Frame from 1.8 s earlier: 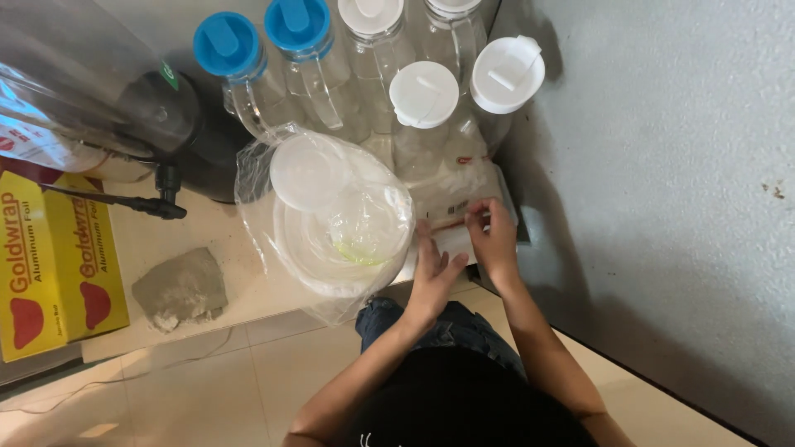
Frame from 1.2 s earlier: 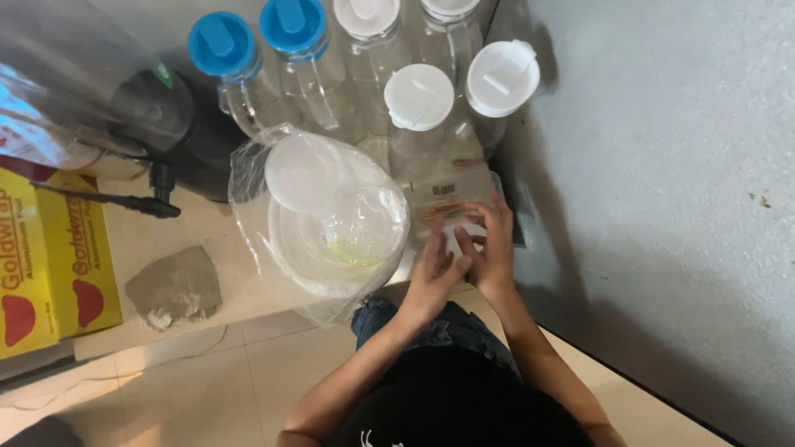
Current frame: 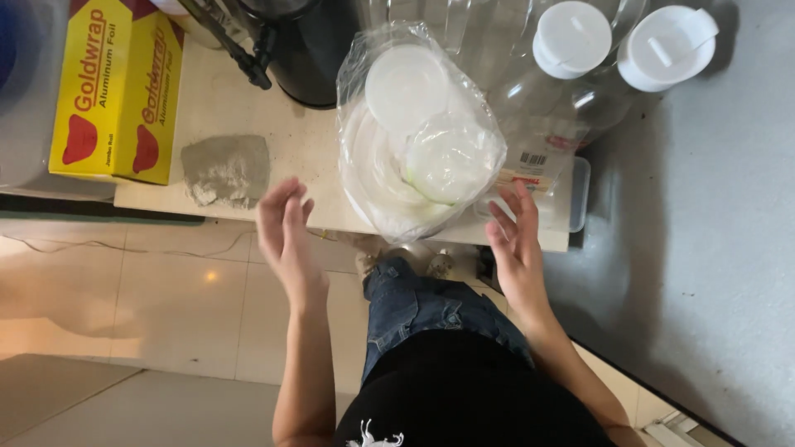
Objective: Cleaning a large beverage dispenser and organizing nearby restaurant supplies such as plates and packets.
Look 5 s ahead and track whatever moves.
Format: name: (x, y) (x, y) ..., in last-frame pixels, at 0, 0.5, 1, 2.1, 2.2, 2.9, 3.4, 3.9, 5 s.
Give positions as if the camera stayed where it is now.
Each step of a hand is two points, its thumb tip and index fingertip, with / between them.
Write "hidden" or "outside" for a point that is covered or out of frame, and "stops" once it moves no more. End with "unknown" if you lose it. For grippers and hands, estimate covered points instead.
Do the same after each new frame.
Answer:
tall beverage dispenser with black lid: (296, 35) (296, 35) (296, 35) (296, 35) (296, 35) (296, 35) (296, 35) (296, 35) outside
grey cleaning rag: (226, 171) (226, 171) (226, 171) (226, 171) (226, 171) (226, 171) (241, 181) (272, 187) (270, 178)
stack of white plates and containers in clear plastic bag: (417, 139) (419, 133) (410, 140) (396, 153) stops
left hand: (297, 202)/(296, 185) (344, 172)/(342, 159) (336, 175)/(335, 158) (182, 329)/(179, 280) (188, 333)/(182, 290) (102, 288)/(99, 261) (40, 224)/(50, 203) (121, 165)/(131, 142) (229, 98)/(227, 85)
right hand: (491, 226)/(517, 186) (470, 212)/(474, 189) (439, 216)/(456, 195) (272, 268)/(266, 225) (269, 265)/(262, 225) (172, 245)/(165, 214) (204, 211)/(191, 171) (255, 182)/(271, 170) (288, 159)/(266, 154)

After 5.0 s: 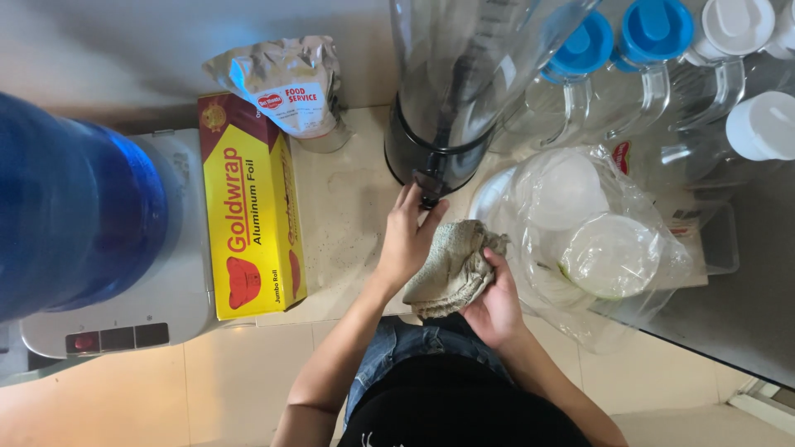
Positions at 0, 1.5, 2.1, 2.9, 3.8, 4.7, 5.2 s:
tall beverage dispenser with black lid: (466, 75) (412, 140) (409, 141) (445, 129) (424, 135) (378, 121) (348, 120)
grey cleaning rag: (452, 267) (454, 255) (438, 247) (461, 229) (448, 247) (419, 262) (454, 202)
left hand: (444, 202)/(435, 187) (334, 251)/(319, 229) (337, 246)/(323, 227) (326, 235)/(322, 210) (427, 259)/(323, 206) (408, 252)/(331, 218) (432, 259)/(322, 218)
right hand: (488, 251)/(456, 246) (437, 262)/(433, 273) (431, 259)/(427, 245) (464, 217)/(453, 218) (426, 255)/(453, 221) (423, 290)/(438, 244) (454, 219)/(465, 184)

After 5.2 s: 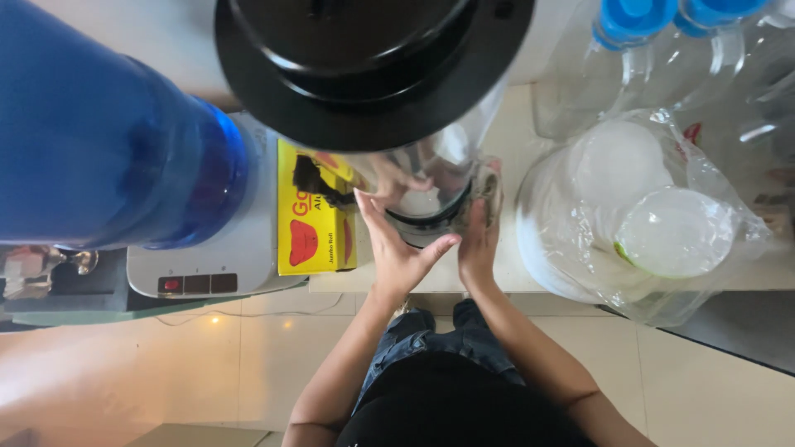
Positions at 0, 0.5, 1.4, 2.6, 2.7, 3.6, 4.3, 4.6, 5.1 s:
tall beverage dispenser with black lid: (385, 106) (371, 105) (346, 132) (355, 133) (351, 133) (402, 128) (386, 128) (403, 129) (377, 128)
grey cleaning rag: (486, 192) (481, 206) (458, 236) (474, 222) (473, 212) (480, 210) (478, 202) (470, 236) (476, 235)
left hand: (456, 241)/(354, 195) (451, 211)/(376, 192) (387, 246)/(389, 222) (443, 224)/(411, 212) (441, 223)/(428, 222) (435, 239)/(345, 221) (430, 233)/(415, 229) (414, 247)/(408, 228) (432, 260)/(362, 203)
right hand: (481, 204)/(495, 172) (484, 217)/(488, 189) (456, 243)/(468, 206) (466, 223)/(466, 208) (471, 211)/(468, 196) (479, 208)/(477, 190) (465, 203)/(458, 201) (454, 237)/(475, 212) (472, 244)/(486, 211)

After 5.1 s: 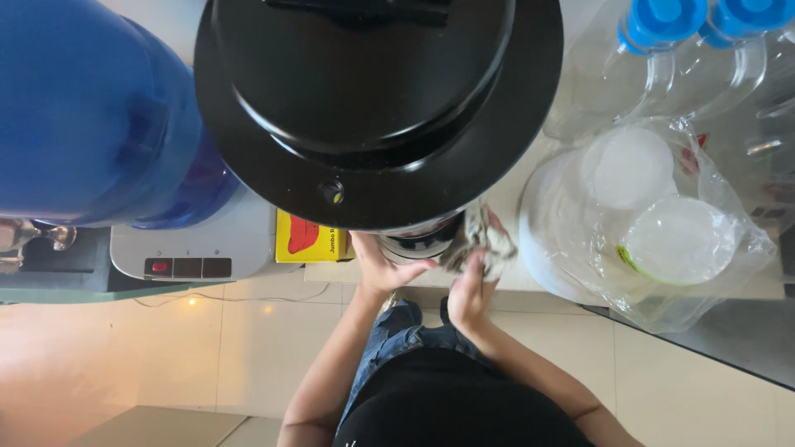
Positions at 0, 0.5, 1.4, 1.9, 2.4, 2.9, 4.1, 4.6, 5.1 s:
tall beverage dispenser with black lid: (383, 127) (369, 124) (364, 121) (360, 117) (377, 111) (367, 101) (368, 101) (368, 103) (355, 123)
grey cleaning rag: (479, 242) (451, 246) (452, 240) (470, 212) (461, 232) (471, 216) (472, 227) (483, 151) (476, 229)
left hand: (433, 266)/(363, 205) (446, 230)/(430, 215) (436, 227)/(378, 196) (433, 229)/(371, 199) (439, 226)/(408, 209) (436, 225)/(412, 217) (436, 231)/(365, 187) (433, 229)/(359, 182) (393, 245)/(384, 201)
right hand: (475, 252)/(490, 218) (434, 266)/(459, 233) (436, 254)/(459, 222) (468, 218)/(474, 192) (448, 235)/(471, 209) (469, 215)/(461, 202) (465, 220)/(471, 190) (462, 157)/(455, 147) (462, 223)/(465, 213)

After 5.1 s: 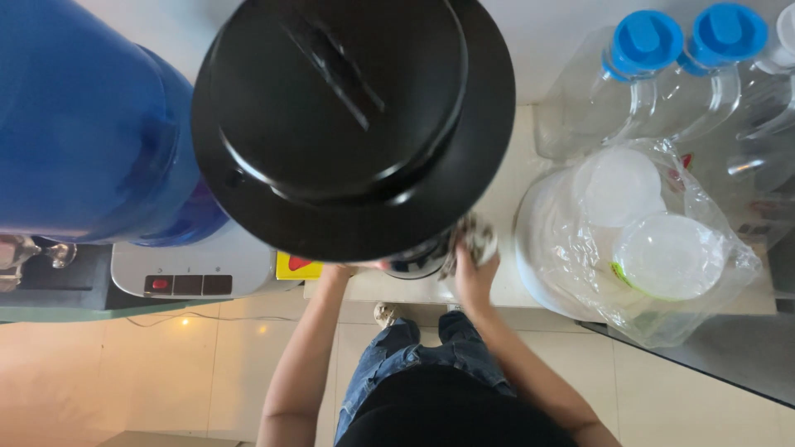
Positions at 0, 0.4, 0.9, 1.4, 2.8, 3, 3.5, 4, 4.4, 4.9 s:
tall beverage dispenser with black lid: (355, 139) (383, 140) (359, 153) (339, 158) (367, 151) (358, 144) (327, 145) (337, 150) (324, 153) (344, 152)
grey cleaning rag: (472, 243) (477, 249) (481, 245) (481, 229) (472, 261) (478, 239) (463, 243) (460, 248) (460, 246) (471, 243)
left hand: (390, 258)/(382, 214) (392, 249)/(377, 222) (445, 259)/(427, 227) (445, 257)/(426, 227) (448, 259)/(432, 228) (438, 254)/(415, 220) (391, 248)/(379, 224) (393, 243)/(377, 213) (405, 264)/(388, 233) (431, 266)/(406, 238)
right hand: (458, 237)/(461, 227) (465, 242)/(484, 216) (463, 242)/(458, 237) (470, 227)/(459, 220) (461, 256)/(471, 235) (466, 243)/(460, 240) (467, 242)/(468, 220) (453, 248)/(454, 229) (460, 247)/(457, 233) (458, 243)/(469, 216)

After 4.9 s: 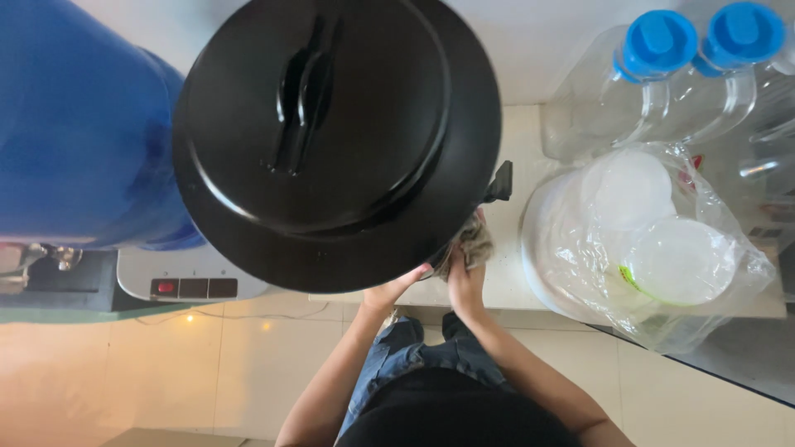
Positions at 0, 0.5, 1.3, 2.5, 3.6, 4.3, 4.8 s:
tall beverage dispenser with black lid: (339, 151) (300, 152) (321, 146) (331, 130) (340, 134) (394, 117) (428, 98)
grey cleaning rag: (470, 245) (464, 225) (437, 261) (497, 263) (429, 334) (462, 261) (495, 237)
left hand: (429, 268)/(404, 239) (414, 263)/(396, 250) (432, 268)/(384, 232) (398, 261)/(383, 234) (402, 250)/(390, 242) (401, 241)/(375, 183) (403, 227)/(379, 130)
right hand: (456, 244)/(467, 217) (451, 221)/(446, 217) (439, 259)/(446, 216) (464, 274)/(489, 226) (408, 350)/(404, 323) (453, 258)/(467, 224) (496, 240)/(499, 215)

